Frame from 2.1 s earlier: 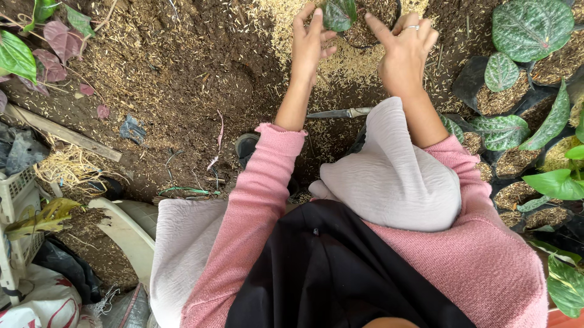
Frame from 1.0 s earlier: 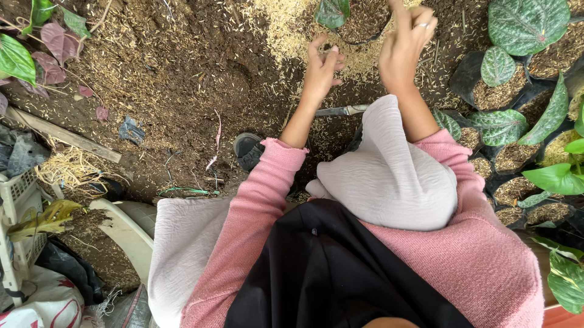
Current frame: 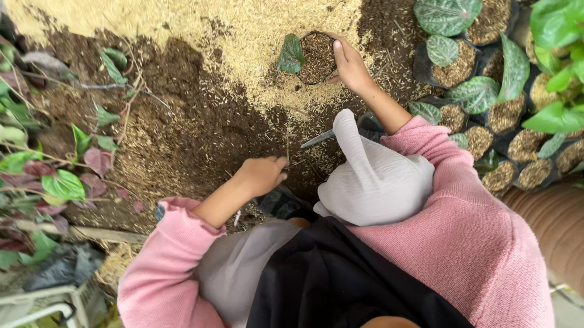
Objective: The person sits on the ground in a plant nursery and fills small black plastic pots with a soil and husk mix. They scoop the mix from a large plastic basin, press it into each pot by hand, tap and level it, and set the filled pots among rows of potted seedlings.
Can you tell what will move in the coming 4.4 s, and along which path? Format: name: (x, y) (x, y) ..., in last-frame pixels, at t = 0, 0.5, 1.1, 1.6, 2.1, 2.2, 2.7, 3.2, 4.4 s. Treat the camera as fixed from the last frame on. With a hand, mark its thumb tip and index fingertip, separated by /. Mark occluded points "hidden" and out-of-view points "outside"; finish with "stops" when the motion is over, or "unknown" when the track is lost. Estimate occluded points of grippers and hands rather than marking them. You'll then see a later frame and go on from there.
black polybag pot with leafy seedling: (316, 57) (387, 89) (499, 227) (497, 224) (499, 206) (499, 206) (509, 210) (509, 210) hidden
left hand: (287, 174)/(286, 160) (317, 179)/(326, 167) (280, 168)/(282, 157) (350, 167)/(359, 153) (335, 158)/(339, 145) (329, 160)/(337, 145) (334, 159)/(339, 147) (331, 143)/(342, 134) (300, 98)/(275, 57)
right hand: (335, 40)/(326, 31) (422, 88)/(414, 73) (508, 244)/(500, 227) (496, 237)/(492, 225) (488, 219)/(477, 214) (487, 218)/(476, 213) (497, 221)/(476, 208) (512, 223)/(486, 205) (270, 47)/(243, 61)

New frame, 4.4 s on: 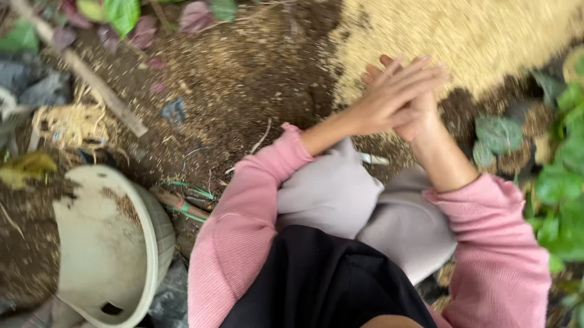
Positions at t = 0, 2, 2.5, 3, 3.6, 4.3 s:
open black polybag pot: hidden hidden (181, 105) (234, 102) (244, 105) (236, 93)
right hand: (432, 59)/(394, 54) (309, 50)/(301, 57) (283, 67)/(280, 74) (244, 94)/(235, 75) (258, 90)/(258, 87) (258, 77)/(265, 82)

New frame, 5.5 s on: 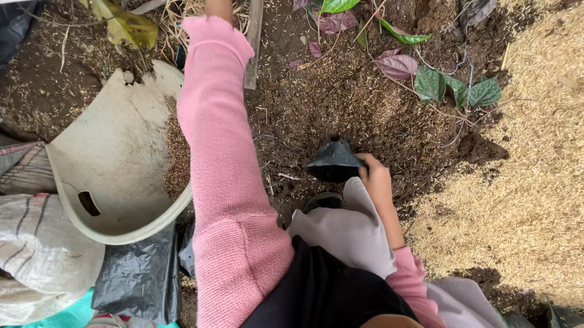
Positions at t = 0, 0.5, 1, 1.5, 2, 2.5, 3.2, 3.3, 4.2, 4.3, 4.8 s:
open black polybag pot: (334, 161) (337, 167) (341, 168) (345, 147) (330, 154) (326, 142) (301, 117) (296, 115) (281, 111) (282, 111) (288, 110)
right hand: (362, 168)/(358, 155) (364, 171)/(358, 159) (367, 171)/(361, 159) (366, 156)/(370, 145) (340, 164)/(352, 152) (346, 152)/(350, 149) (389, 179)/(413, 176) (383, 177)/(407, 175) (404, 161)/(435, 163) (395, 159)/(426, 159) (339, 158)/(365, 149)

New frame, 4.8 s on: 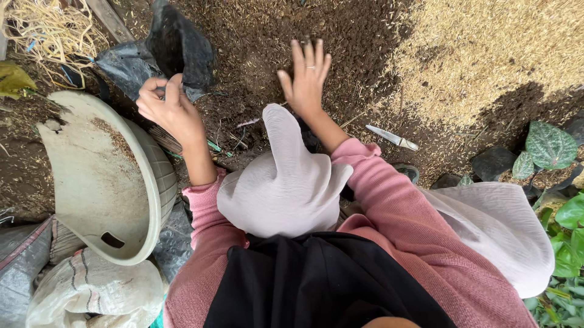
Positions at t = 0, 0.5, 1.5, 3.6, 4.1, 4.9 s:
open black polybag pot: (180, 49) (170, 44) (399, 105) (448, 2) (427, 16) outside
left hand: (179, 86)/(181, 77) (181, 86)/(185, 74) (378, 86)/(387, 91) (405, 11)/(412, 19) (395, 22)/(403, 26) (420, 5)/(427, 11)
right hand: (279, 64)/(298, 34) (321, 32)/(350, 6) (409, 97)/(415, 80) unknown

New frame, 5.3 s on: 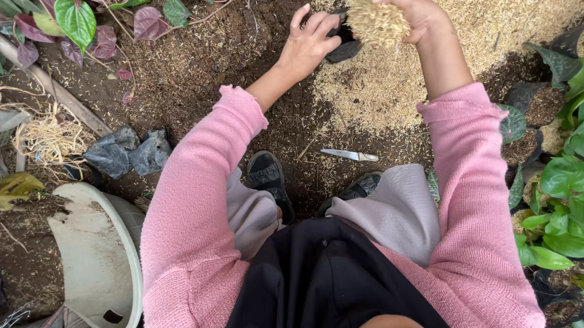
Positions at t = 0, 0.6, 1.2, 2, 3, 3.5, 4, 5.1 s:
open black polybag pot: (343, 38) (344, 45) (334, 40) (346, 50) (339, 45) (349, 44) (347, 52) (349, 50)
left hand: (332, 37)/(335, 41) (333, 36)/(342, 36) (335, 53)/(344, 53) (327, 69)/(336, 69) (316, 54)/(323, 51) (322, 61)/(333, 64) (316, 65)/(325, 68) (336, 70)/(335, 69)
right hand: outside (355, 49)/(366, 8) (331, 32)/(345, 2) (359, 28)/(366, 3) (358, 22)/(345, 5) (368, 20)/(368, 36) (355, 81)/(368, 42) (347, 45)/(350, 30)

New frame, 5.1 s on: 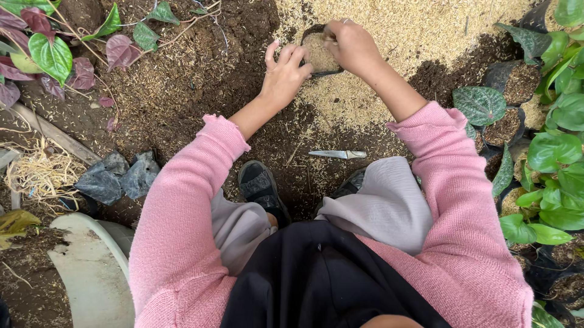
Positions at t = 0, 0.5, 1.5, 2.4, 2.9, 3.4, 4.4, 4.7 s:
left hand: (312, 73)/(312, 72) (305, 72)/(307, 71) (305, 72)/(307, 72) (301, 71)/(307, 71) (300, 75)/(306, 74) (302, 72)/(307, 71) stops
right hand: (319, 47)/(321, 31) (331, 25)/(322, 17) (340, 41)/(338, 29) (307, 57)/(303, 50) (307, 69)/(296, 49) (312, 57)/(302, 39) (305, 61)/(303, 48) (326, 48)/(323, 40)

